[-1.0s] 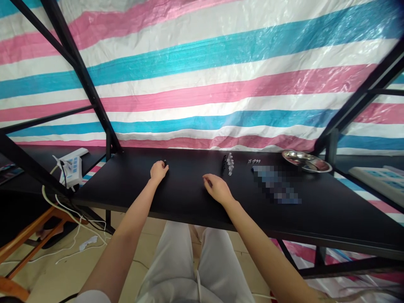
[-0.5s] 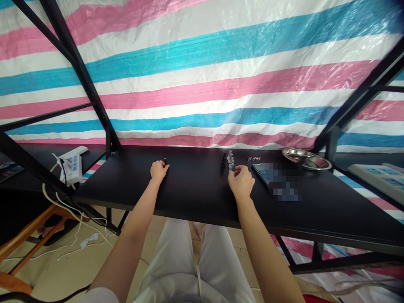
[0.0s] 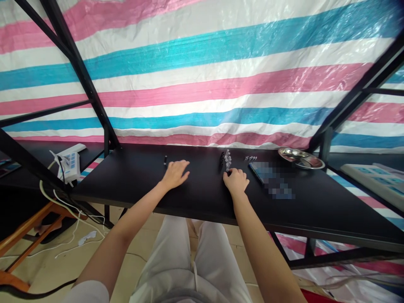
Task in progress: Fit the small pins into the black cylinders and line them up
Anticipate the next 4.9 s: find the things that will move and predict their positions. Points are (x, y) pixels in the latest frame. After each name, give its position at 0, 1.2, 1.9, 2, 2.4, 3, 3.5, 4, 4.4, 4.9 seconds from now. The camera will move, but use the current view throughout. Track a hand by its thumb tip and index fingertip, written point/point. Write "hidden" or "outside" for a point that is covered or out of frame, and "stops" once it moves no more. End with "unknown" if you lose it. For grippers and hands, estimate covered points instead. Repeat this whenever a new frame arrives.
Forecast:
black cylinder with clear end: (165, 161) (165, 161) (165, 161) (165, 161) (165, 161) (175, 164) (173, 161) (170, 157) stops
black cylinder: hidden (193, 162) (197, 168) (198, 168) (200, 170) (202, 168) (202, 168) (197, 167) (183, 162) (177, 160)
small clear pin: (228, 171) (203, 163) (202, 169) hidden hidden hidden hidden hidden hidden hidden
left hand: (188, 172)/(188, 162) (194, 161)/(193, 162) (199, 168)/(199, 166) (199, 169)/(198, 168) (201, 170)/(200, 169) (173, 164)/(174, 158) (171, 163)/(170, 164) (172, 160)/(171, 159) (171, 163)/(170, 163) (171, 165)/(170, 165)
right hand: (226, 173)/(230, 171) (206, 169)/(207, 170) (204, 171)/(204, 172) (204, 171)/(204, 173) (203, 172)/(203, 172) (202, 171)/(203, 172) (201, 172)/(203, 173) (196, 171)/(200, 173) (182, 167)/(184, 167) (176, 164)/(177, 164)

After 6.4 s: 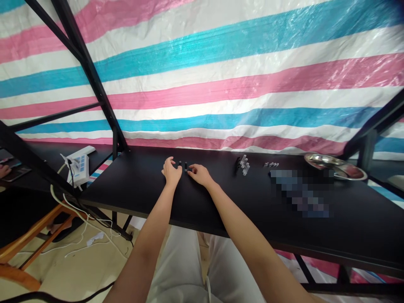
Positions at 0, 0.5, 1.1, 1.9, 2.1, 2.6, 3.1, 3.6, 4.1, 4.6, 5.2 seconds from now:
black cylinder: hidden hidden (241, 164) (216, 175) (211, 171) (215, 172) (214, 172) (217, 174) (215, 176) (198, 165) (193, 166)
small clear pin: hidden (246, 172) (246, 172) (247, 172) (246, 172) (229, 171) (221, 173) (221, 176) hidden hidden hidden
left hand: (178, 167)/(174, 158) (213, 183)/(217, 178) (234, 178)/(242, 163) (217, 175)/(215, 173) (213, 172)/(212, 170) (213, 171)/(212, 169) (214, 172)/(213, 170) (218, 176)/(217, 173) (216, 177)/(215, 175) (182, 160)/(186, 161) (178, 161)/(181, 162)
right hand: (189, 172)/(188, 169) (214, 176)/(211, 175) (248, 176)/(250, 173) (244, 174)/(246, 173) (244, 173)/(246, 172) (226, 178)/(227, 178) (221, 180)/(222, 181) (225, 178)/(224, 179) (217, 180)/(216, 180) (196, 169)/(199, 171) (191, 171)/(194, 172)

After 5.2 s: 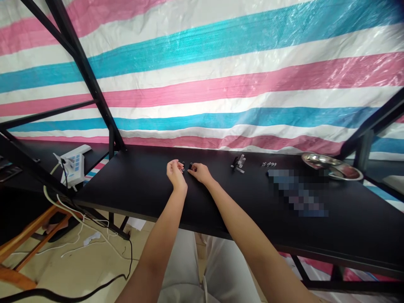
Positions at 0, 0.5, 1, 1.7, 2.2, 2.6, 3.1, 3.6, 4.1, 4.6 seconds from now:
black cylinder: hidden hidden hidden hidden hidden hidden (238, 160) (230, 167) (221, 174) (203, 167)
small clear pin: (241, 170) (241, 170) (241, 170) (241, 170) (241, 170) (241, 170) (241, 170) (238, 169) (234, 168) (218, 166)
left hand: (175, 161)/(177, 161) (176, 162)/(179, 162) (189, 168)/(193, 161) (189, 167)/(191, 159) (185, 163)/(187, 159) (214, 179)/(218, 170) (234, 176)/(239, 162) (231, 171)/(232, 171) (220, 176)/(221, 173) (204, 168)/(204, 167)
right hand: (188, 170)/(191, 172) (189, 171)/(190, 171) (191, 170)/(190, 170) (191, 170)/(191, 171) (191, 172)/(192, 168) (228, 167)/(226, 167) (244, 172)/(245, 169) (243, 172)/(244, 170) (240, 173)/(239, 173) (225, 170)/(222, 169)

